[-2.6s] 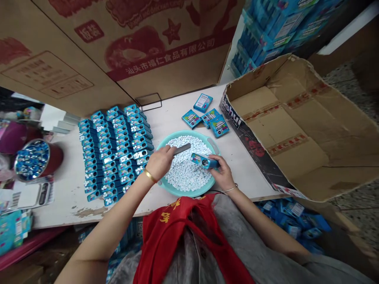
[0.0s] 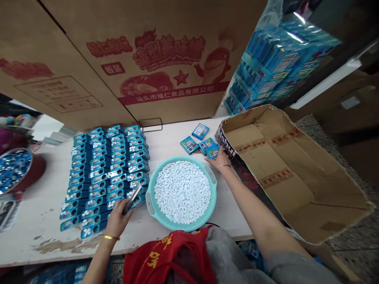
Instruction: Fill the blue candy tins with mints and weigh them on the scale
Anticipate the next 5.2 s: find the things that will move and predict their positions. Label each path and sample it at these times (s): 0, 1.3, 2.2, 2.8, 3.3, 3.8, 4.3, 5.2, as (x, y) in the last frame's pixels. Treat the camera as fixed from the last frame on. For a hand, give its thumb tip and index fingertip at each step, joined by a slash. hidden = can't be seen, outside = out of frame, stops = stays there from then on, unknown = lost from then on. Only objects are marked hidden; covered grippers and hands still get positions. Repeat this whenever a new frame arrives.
narrow metal scoop: (133, 197) (171, 180) (160, 184) (174, 173) (182, 180) (193, 189) (203, 190) (197, 196)
blue candy tin: (213, 151) (226, 191) (227, 185) (223, 197) (225, 189) (208, 187) (206, 190) (205, 189)
teal basket of white mints: (182, 193) (182, 193) (194, 189) stops
left hand: (134, 207)/(131, 201) (168, 185)/(166, 181) (167, 196)/(159, 200) (169, 183)/(171, 181) (187, 193)/(190, 184) (184, 196)/(187, 189) (194, 188)/(194, 192) (186, 199)/(191, 194)
right hand: (206, 159)/(219, 147) (227, 184)/(227, 181) (229, 175)/(225, 174) (228, 187)/(224, 185) (226, 188)/(227, 182) (207, 192)/(207, 182) (206, 194)/(204, 183) unknown

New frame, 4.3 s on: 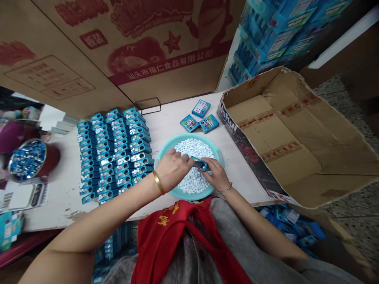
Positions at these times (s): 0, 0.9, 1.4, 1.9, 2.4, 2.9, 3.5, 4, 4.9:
narrow metal scoop: (197, 164) (195, 172) (194, 163) (181, 151) (194, 169) (191, 165) (182, 155) (186, 159) (197, 168)
blue candy tin: (201, 165) (200, 164) (199, 164) (206, 160) (212, 154) (199, 163) (206, 159) (208, 155) (198, 168)
left hand: (188, 163)/(188, 167) (184, 175)/(189, 170) (185, 167)/(186, 166) (173, 155)/(177, 153) (187, 177)/(192, 172) (181, 168)/(185, 165) (173, 160)/(176, 158) (188, 181)/(193, 175) (187, 176)/(190, 172)

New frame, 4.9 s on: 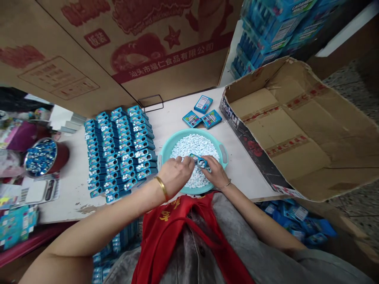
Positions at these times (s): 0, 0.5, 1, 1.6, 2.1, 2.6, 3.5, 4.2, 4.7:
narrow metal scoop: (197, 161) (173, 179) (144, 178) (182, 147) (184, 152) (188, 159) (186, 149) (192, 162) (198, 157)
blue candy tin: (200, 162) (175, 186) (144, 182) stops
blue candy tin: (211, 119) (211, 119) (208, 120) (215, 126) (230, 160) (212, 158) (211, 154) (212, 154) (201, 157)
left hand: (187, 168)/(190, 164) (170, 191)/(168, 183) (141, 186)/(140, 182) (176, 155)/(181, 151) (191, 174)/(198, 168) (178, 165)/(184, 160) (178, 154)/(182, 152) (184, 169)/(188, 163) (188, 161)/(190, 160)
right hand: (202, 167)/(199, 158) (177, 190)/(174, 176) (207, 130)/(204, 122) (208, 131)/(215, 117) (231, 151)/(230, 151) (212, 163)/(214, 153) (211, 159)/(214, 150) (212, 159)/(213, 149) (206, 163)/(202, 153)

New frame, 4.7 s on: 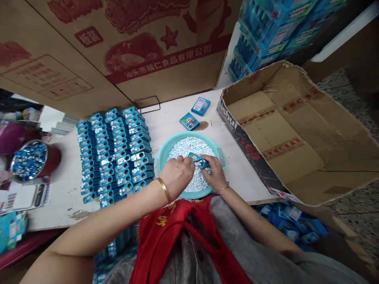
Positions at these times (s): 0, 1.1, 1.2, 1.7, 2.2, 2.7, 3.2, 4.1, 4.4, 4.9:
narrow metal scoop: (197, 163) (190, 169) (190, 165) (197, 162) (194, 167) (191, 170) (195, 161) (187, 167) (190, 159) (181, 137)
blue candy tin: (199, 161) (208, 155) (206, 158) (200, 162) (207, 155) (207, 154) (198, 162) (205, 155) (195, 156) (180, 143)
left hand: (187, 168)/(189, 166) (182, 176)/(187, 169) (180, 172)/(185, 166) (188, 167)/(190, 166) (185, 167)/(190, 164) (184, 176)/(188, 169) (183, 167)/(190, 161) (180, 173)/(184, 168) (178, 167)/(183, 166) (171, 143)/(173, 136)
right hand: (204, 168)/(200, 158) (210, 162)/(212, 153) (209, 165)/(207, 155) (204, 168)/(201, 158) (208, 161)/(210, 152) (208, 160)/(210, 152) (201, 168)/(197, 158) (205, 161)/(208, 153) (201, 165)/(198, 154) (180, 144)/(183, 133)

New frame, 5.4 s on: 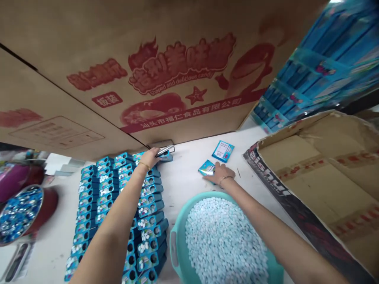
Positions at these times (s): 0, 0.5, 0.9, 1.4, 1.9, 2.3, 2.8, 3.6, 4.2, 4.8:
narrow metal scoop: (165, 149) (200, 188) (212, 226) (223, 241) (239, 261) (253, 275) (216, 222) (241, 269) (267, 281) (257, 273)
blue candy tin: (208, 169) (226, 213) (308, 269) (291, 256) (290, 256) (253, 257) (264, 243) (269, 241) (251, 249) (263, 237)
left hand: (161, 158)/(160, 153) (211, 206)/(207, 192) (210, 235)/(208, 225) (228, 255)/(232, 246) (228, 279)/(228, 258) outside/(238, 274) (207, 231)/(209, 226) outside/(233, 265) outside/(246, 275) (224, 252)/(229, 244)
right hand: (204, 178)/(216, 167) (228, 231)/(233, 192) (318, 274)/(305, 251) (306, 265)/(296, 245) (294, 273)/(297, 249) (264, 270)/(256, 253) (272, 259)/(273, 244) (273, 258)/(275, 241) (262, 263)/(254, 248) (265, 250)/(269, 235)

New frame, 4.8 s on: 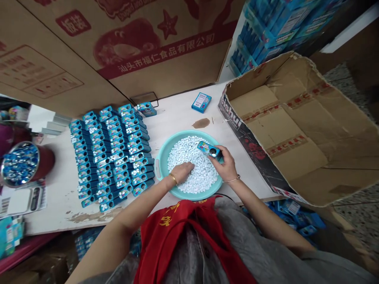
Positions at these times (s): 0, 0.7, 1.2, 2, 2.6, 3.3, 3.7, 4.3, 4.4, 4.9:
narrow metal scoop: (198, 160) (194, 160) (187, 154) (197, 171) (197, 160) (195, 168) (195, 172) (200, 163) (199, 162) (180, 119)
blue candy tin: (210, 151) (201, 158) (206, 154) (209, 152) (200, 160) (208, 150) (206, 152) (200, 162) (199, 161) (181, 127)
left hand: (189, 171)/(193, 167) (186, 165)/(187, 164) (180, 159)/(180, 159) (193, 177)/(196, 172) (188, 166)/(192, 159) (188, 170)/(193, 167) (189, 176)/(191, 170) (188, 166)/(190, 168) (186, 166)/(189, 166) (175, 132)/(173, 128)
right hand: (210, 157)/(214, 148) (208, 165)/(203, 155) (211, 161)/(208, 152) (209, 159)/(212, 150) (206, 166)/(201, 156) (208, 157)/(212, 148) (207, 158)/(210, 150) (204, 166)/(199, 157) (204, 166)/(200, 157) (217, 144)/(220, 134)

